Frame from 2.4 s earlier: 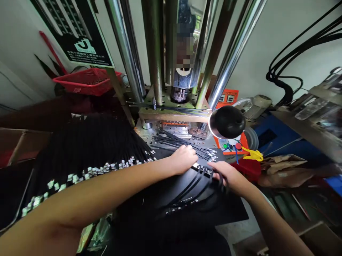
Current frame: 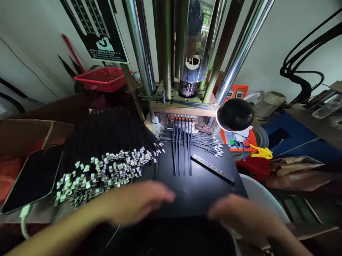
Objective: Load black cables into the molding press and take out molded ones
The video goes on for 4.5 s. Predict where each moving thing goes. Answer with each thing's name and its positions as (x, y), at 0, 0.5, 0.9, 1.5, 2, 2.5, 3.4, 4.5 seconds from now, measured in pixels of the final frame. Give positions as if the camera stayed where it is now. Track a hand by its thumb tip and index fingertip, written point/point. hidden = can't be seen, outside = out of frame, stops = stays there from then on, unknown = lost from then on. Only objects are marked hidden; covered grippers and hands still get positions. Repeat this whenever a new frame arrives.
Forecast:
slotted metal fixture bar: (213, 169) (213, 169) (213, 169) (206, 170) (172, 187) (172, 187) (184, 185) (181, 185)
bunch of black cables: hidden hidden hidden hidden hidden (156, 147) (236, 210) (202, 208)
single black cable with metal plug: (156, 171) (156, 171) (156, 171) (154, 171) hidden hidden (168, 219) hidden
left hand: (161, 198)/(178, 196) (140, 214)/(144, 207) (137, 216)/(145, 208) (144, 188)/(150, 179) unknown

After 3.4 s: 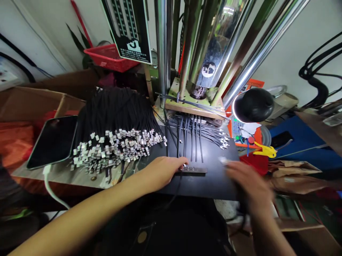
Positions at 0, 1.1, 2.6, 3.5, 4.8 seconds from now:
slotted metal fixture bar: (190, 170) (184, 170) (180, 170) (182, 171) (177, 173)
bunch of black cables: (240, 196) (204, 191) (195, 188) (192, 187) hidden
left hand: (177, 168)/(188, 167) (171, 169)/(179, 172) (169, 152)/(176, 152) (156, 166)/(175, 161) unknown
right hand: (237, 177)/(226, 171) (190, 170)/(186, 170) (195, 172)/(190, 172) (201, 169)/(195, 170) unknown

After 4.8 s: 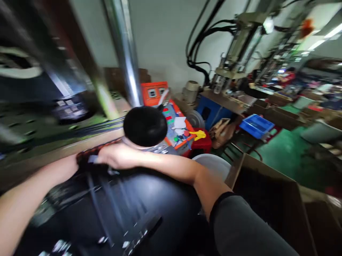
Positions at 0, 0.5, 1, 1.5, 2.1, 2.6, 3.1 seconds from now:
slotted metal fixture bar: hidden hidden (150, 177) (161, 185) stops
bunch of black cables: hidden hidden (145, 210) (143, 183) hidden hidden hidden
bunch of black cables: hidden hidden hidden outside outside (123, 234) (117, 198)

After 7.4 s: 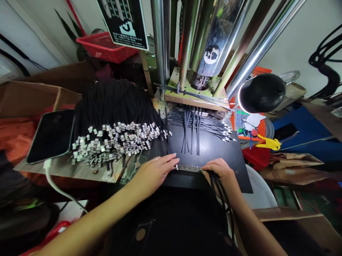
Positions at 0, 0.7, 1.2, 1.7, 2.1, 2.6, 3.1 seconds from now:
slotted metal fixture bar: (190, 169) (190, 169) (199, 170) (196, 169) (195, 169) stops
bunch of black cables: (220, 196) (215, 195) (217, 199) (213, 195) (209, 195) (212, 193) (211, 193)
right hand: (205, 170)/(201, 172) (204, 172)/(199, 174) (209, 174)/(204, 174) (211, 174)/(204, 171) (210, 175)/(203, 172) (215, 173)/(211, 170) (215, 171)/(210, 168)

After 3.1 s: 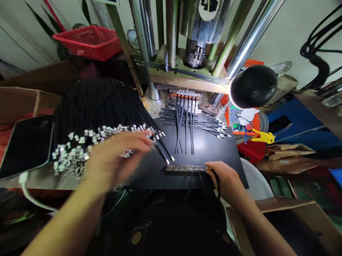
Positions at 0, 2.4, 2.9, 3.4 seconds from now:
slotted metal fixture bar: (185, 95) (185, 95) (185, 95) (189, 101)
bunch of black cables: (185, 126) (185, 126) (185, 126) (185, 137)
bunch of black cables: (207, 192) (192, 190) (192, 184) (192, 184)
left hand: (149, 154)/(156, 154) (177, 171)/(179, 174) (175, 128)/(183, 124) (175, 97)/(177, 96)
right hand: (210, 170)/(205, 167) (217, 172)/(209, 163) unknown

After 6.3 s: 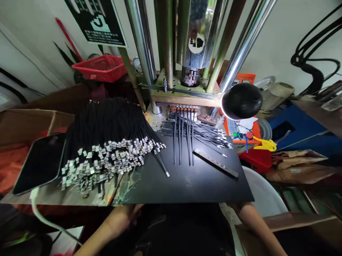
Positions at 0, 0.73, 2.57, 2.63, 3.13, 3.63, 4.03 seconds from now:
slotted metal fixture bar: (215, 163) (215, 163) (215, 163) (190, 173) (187, 174) (183, 172) (183, 173)
bunch of black cables: hidden hidden (227, 211) (216, 210) (201, 208) (207, 201) (209, 201)
left hand: (145, 200)/(141, 210) (148, 210)/(156, 210) (163, 168)/(172, 172) (173, 171)/(180, 175) (178, 177)/(183, 176) (164, 148)/(171, 145) (161, 154)/(165, 156)

